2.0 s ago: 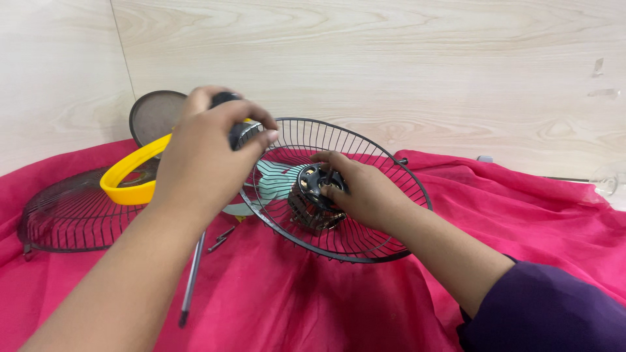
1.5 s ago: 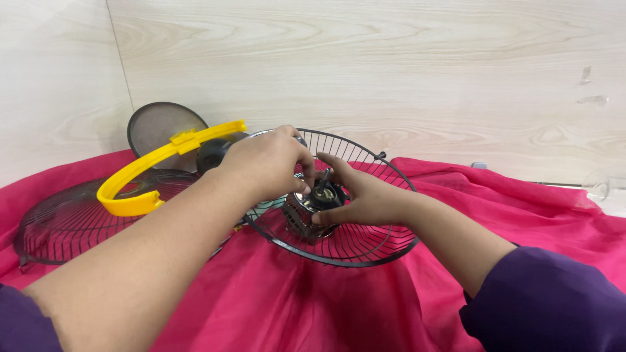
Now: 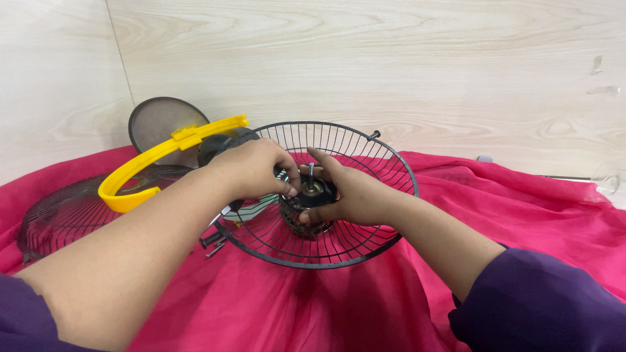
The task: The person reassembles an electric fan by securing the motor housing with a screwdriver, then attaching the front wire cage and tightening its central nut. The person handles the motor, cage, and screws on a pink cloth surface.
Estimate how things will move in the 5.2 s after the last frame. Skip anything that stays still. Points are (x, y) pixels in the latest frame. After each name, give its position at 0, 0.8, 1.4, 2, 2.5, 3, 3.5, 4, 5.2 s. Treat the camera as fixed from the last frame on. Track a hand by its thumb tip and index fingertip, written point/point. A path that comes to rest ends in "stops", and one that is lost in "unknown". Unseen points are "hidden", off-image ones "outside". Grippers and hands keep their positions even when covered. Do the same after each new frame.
black-handled screwdriver: (235, 205) (233, 206) (235, 212) (239, 218) hidden hidden hidden hidden (242, 206)

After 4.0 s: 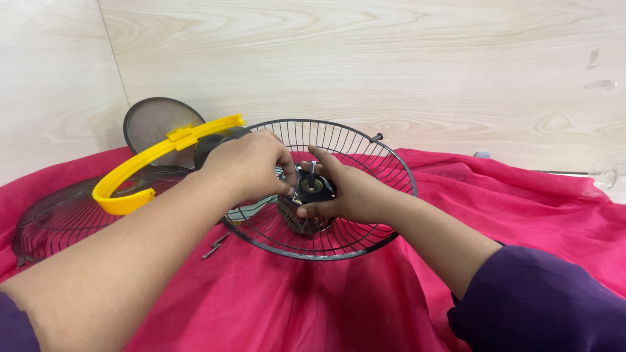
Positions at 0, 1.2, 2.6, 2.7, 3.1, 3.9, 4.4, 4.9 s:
black-handled screwdriver: hidden (239, 205) (239, 204) (235, 202) (238, 203) (224, 93) (249, 108) (258, 110)
left hand: (287, 195)/(286, 184) (288, 193)/(290, 189) (291, 200)/(294, 191) (294, 197)/(289, 186) (292, 194)/(295, 185) (209, 25)/outside (235, 52)/(192, 4) (255, 58)/(217, 13)
right hand: (302, 218)/(313, 145) (302, 219)/(313, 146) (302, 218)/(314, 146) (302, 218)/(314, 146) (302, 217)/(314, 146) (305, 212)/(313, 161) (298, 217)/(307, 163) (296, 218)/(304, 165)

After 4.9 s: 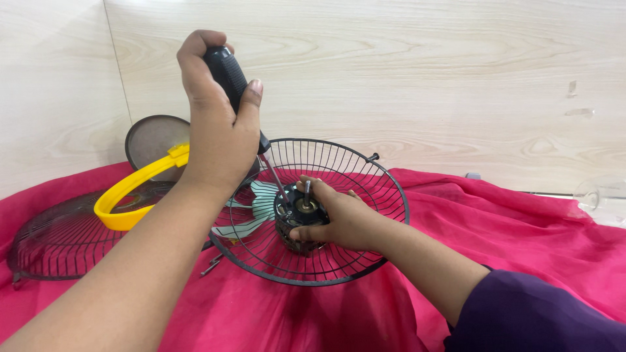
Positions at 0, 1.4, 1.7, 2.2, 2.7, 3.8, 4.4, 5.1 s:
black-handled screwdriver: (257, 135) (266, 132) (266, 133) (268, 135) (266, 133) (272, 125) (259, 124) (273, 128)
left hand: (256, 87)/(221, 48) (269, 86)/(240, 43) (270, 88)/(240, 45) (273, 91)/(242, 46) (269, 89)/(237, 45) (288, 120)/(275, 106) (274, 115)/(263, 109) (255, 115)/(270, 106)

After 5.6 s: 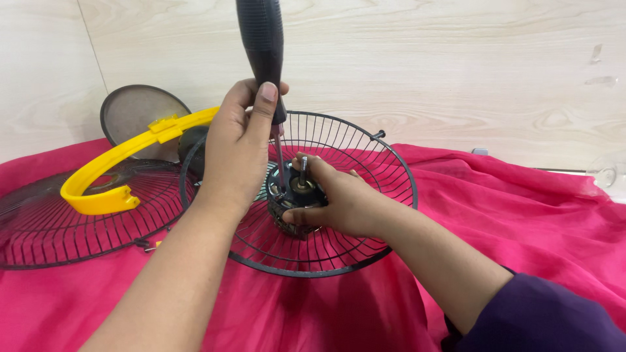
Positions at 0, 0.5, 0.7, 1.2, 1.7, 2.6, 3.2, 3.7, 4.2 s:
black-handled screwdriver: (272, 96) (254, 98) (250, 101) (240, 104) (264, 101) (260, 97) (250, 101) stops
left hand: (273, 87)/(283, 91) (261, 87)/(262, 86) (265, 98)/(257, 91) (250, 111)/(252, 86) (274, 112)/(258, 89) (271, 102)/(261, 89) (283, 99)/(269, 110) (260, 104)/(264, 94) (272, 101)/(254, 89)

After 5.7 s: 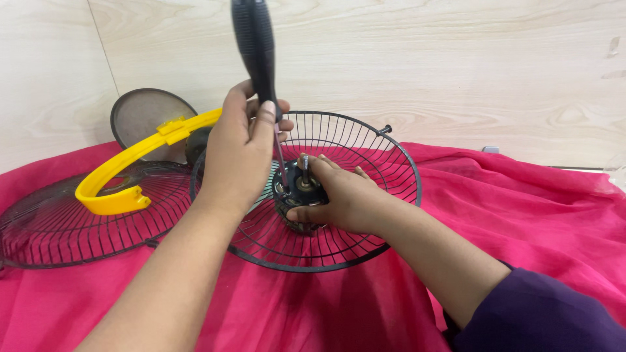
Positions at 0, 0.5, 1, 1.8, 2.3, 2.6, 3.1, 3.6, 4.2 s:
black-handled screwdriver: (267, 96) (245, 104) (239, 114) (237, 110) (237, 112) (254, 99) (282, 111) (365, 99) (376, 127)
left hand: (268, 104)/(267, 82) (263, 122)/(262, 105) (279, 125)/(255, 107) (258, 115)/(258, 111) (257, 87)/(265, 126) (277, 83)/(262, 96) (307, 107)/(260, 89) (221, 163)/(180, 152) (273, 244)/(259, 189)
right hand: (287, 218)/(304, 164) (289, 226)/(296, 162) (291, 227)/(306, 157) (293, 228)/(305, 159) (294, 227)/(306, 161) (295, 221)/(306, 154) (286, 138)/(270, 93) (365, 110)/(346, 91) (385, 116)/(358, 105)

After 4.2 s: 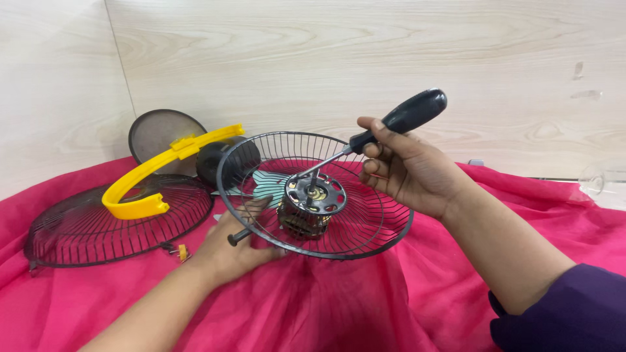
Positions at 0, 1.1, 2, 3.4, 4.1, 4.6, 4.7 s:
black-handled screwdriver: (370, 139) (423, 204) (379, 212) (372, 219) stops
fan motor with black wire cage attached: (314, 199) (304, 201) (275, 188) (279, 191) stops
left hand: (279, 246)/(266, 195) (323, 236)/(309, 178) (305, 210)/(256, 170) (298, 208)/(259, 172) (296, 206)/(263, 171) (297, 198)/(268, 170) (297, 197)/(269, 169)
right hand: (377, 129)/(354, 120) (412, 220)/(403, 192) (373, 230)/(359, 203) (375, 227)/(363, 213) (370, 223)/(361, 210) (376, 230)/(356, 206) (376, 233)/(357, 210)

